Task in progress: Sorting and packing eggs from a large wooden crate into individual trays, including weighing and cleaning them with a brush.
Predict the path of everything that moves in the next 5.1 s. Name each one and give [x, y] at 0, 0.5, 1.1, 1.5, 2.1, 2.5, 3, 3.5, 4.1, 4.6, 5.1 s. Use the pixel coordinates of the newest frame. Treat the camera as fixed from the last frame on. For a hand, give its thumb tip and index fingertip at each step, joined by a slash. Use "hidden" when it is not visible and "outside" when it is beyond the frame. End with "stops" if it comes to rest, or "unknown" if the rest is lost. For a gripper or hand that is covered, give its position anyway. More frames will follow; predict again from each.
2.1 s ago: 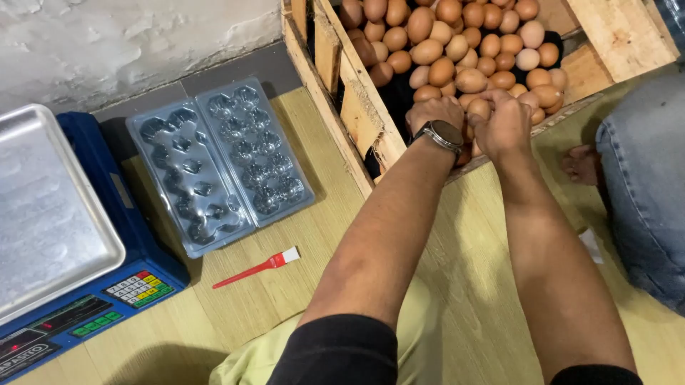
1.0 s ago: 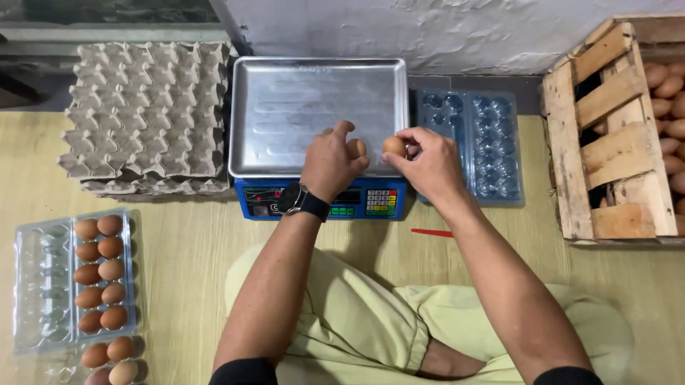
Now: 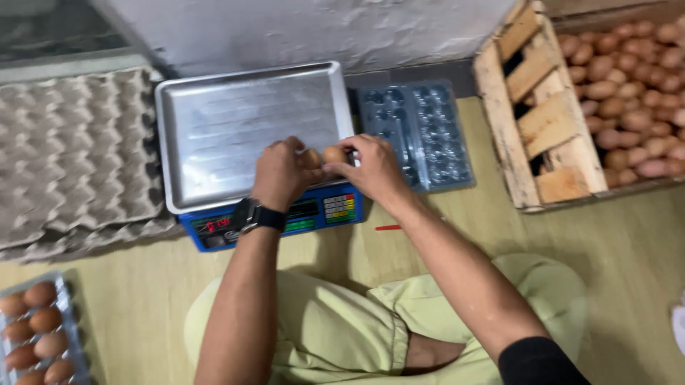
brown egg: hidden hidden hidden hidden hidden hidden [556, 50] [293, 134] [305, 133] stops
brown egg: hidden hidden hidden hidden [631, 123] [626, 123] [639, 68] [356, 122] [337, 138] [338, 140] [336, 145]
left hand: [322, 176]/[301, 151] [328, 180]/[298, 148] [331, 156]/[286, 123] [608, 120]/[596, 102] [605, 126]/[618, 101] [610, 118]/[624, 100] [551, 74]/[554, 35] [305, 144]/[286, 120] [316, 145]/[298, 121] [316, 132]/[298, 122] [314, 129]/[295, 121]
right hand: [325, 167]/[339, 146] [332, 165]/[343, 144] [487, 151]/[491, 146] outside [637, 128]/[654, 107] [629, 129]/[647, 111] [644, 75]/[675, 52] [354, 139]/[362, 108] [331, 151]/[337, 127] stops

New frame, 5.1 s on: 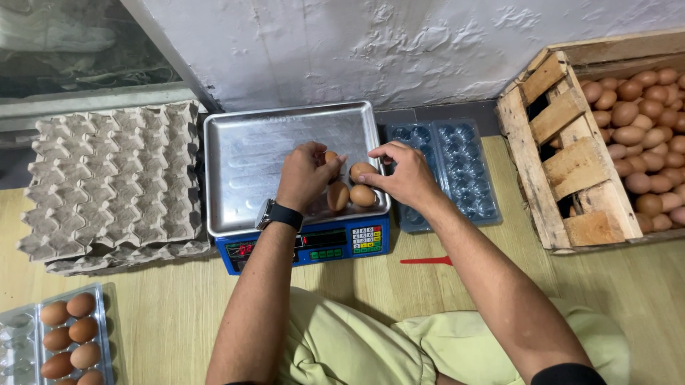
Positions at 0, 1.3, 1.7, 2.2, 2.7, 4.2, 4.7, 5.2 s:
brown egg: [331, 160] [305, 156] [323, 161] [337, 167] [334, 176] stops
left hand: [344, 158]/[326, 150] [331, 147]/[310, 148] [334, 168]/[320, 150] [349, 158]/[332, 153] [342, 139]/[328, 144] [634, 141]/[635, 136] [616, 142]/[634, 127] [609, 72]/[611, 23]
right hand: [358, 179]/[370, 156] [376, 165]/[385, 157] [379, 169]/[385, 159] [382, 171]/[386, 161] [411, 176]/[413, 163] [617, 170]/[634, 163] [614, 174]/[635, 166] [677, 132]/outside

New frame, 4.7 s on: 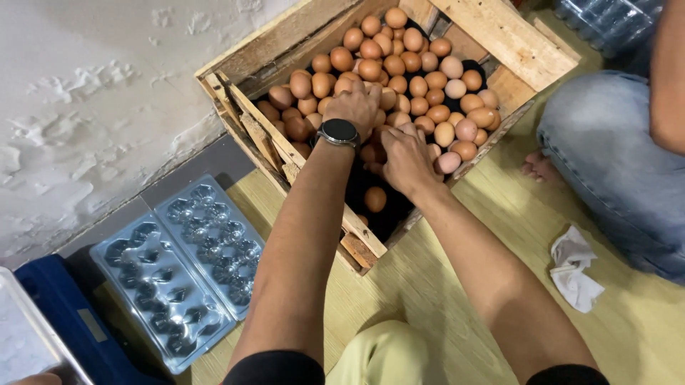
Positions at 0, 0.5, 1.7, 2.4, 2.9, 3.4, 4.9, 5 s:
brown egg: hidden [54, 159] outside outside outside stops
brown egg: hidden [342, 127] [11, 362] [9, 367] [20, 370] stops
left hand: [364, 119]/[369, 97] [88, 188]/[14, 123] outside outside outside outside [345, 121]/[341, 113] [344, 123]/[341, 116]
right hand: [367, 165]/[379, 147] [323, 151]/[343, 107] outside outside outside [139, 320]/[145, 299] [368, 167]/[384, 153] [370, 166]/[383, 155]

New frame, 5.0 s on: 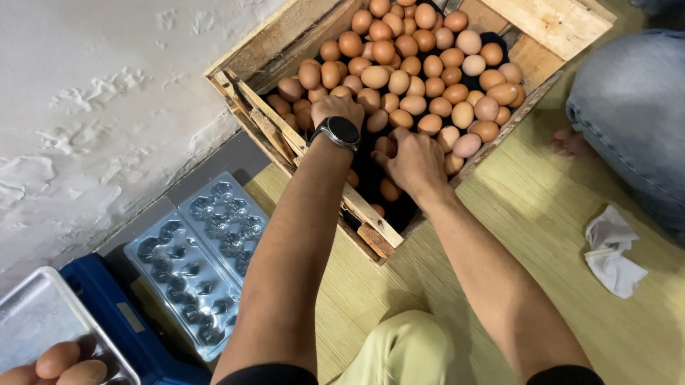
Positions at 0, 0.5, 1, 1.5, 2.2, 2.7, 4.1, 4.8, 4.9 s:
brown egg: hidden hidden [19, 301] outside outside outside outside stops
brown egg: [385, 147] [394, 139] [214, 209] [33, 331] [36, 340] [36, 344] [42, 352] stops
left hand: [352, 110]/[349, 103] [355, 113]/[335, 104] outside outside outside outside outside outside outside
right hand: [378, 154]/[393, 142] [385, 152]/[400, 125] [196, 253]/[200, 204] [6, 382]/outside [12, 382]/[6, 349] outside/[4, 353] [6, 372]/[5, 343] [171, 309]/[171, 282] [229, 284]/[228, 258]

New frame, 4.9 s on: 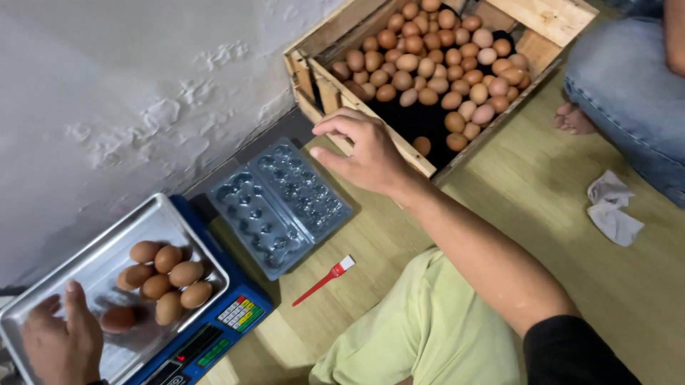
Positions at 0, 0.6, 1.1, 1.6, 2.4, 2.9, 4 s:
brown egg: hidden hidden hidden hidden [36, 348] [63, 321] [83, 314]
brown egg: [422, 145] [422, 145] [424, 136] [435, 127] [199, 213] [100, 310] [127, 307]
left hand: [70, 283]/[59, 300] [399, 108]/[389, 98] [363, 85]/[360, 79] [371, 76]/[364, 63] [68, 343]/[24, 332] [84, 315]/[49, 313] [104, 309]/[60, 305]
right hand: [313, 151]/[313, 134] [442, 120]/[447, 108] [417, 139]/[425, 130] [428, 129]/[435, 115] [192, 228]/[187, 195] [99, 328]/[83, 308] [127, 327]/[107, 313]

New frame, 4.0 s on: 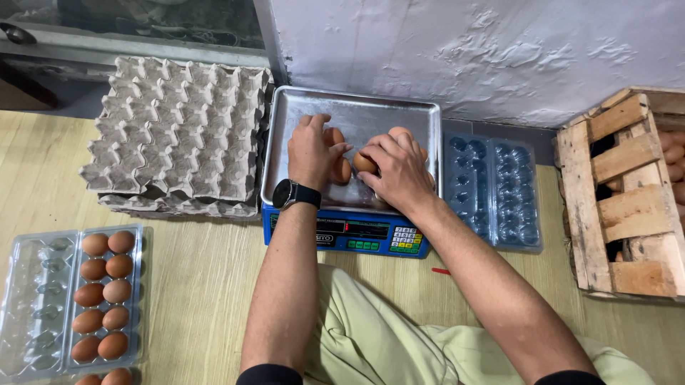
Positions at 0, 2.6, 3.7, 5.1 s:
brown egg: [390, 186] [390, 186] [392, 182] [512, 217]
brown egg: [334, 138] [328, 160] [331, 165] [331, 165]
red brush with white bristles: [442, 272] [442, 272] [455, 265] [558, 234]
left hand: [348, 148]/[328, 118] [347, 155]/[309, 135] [395, 201]/[396, 171] [520, 210]/[508, 208]

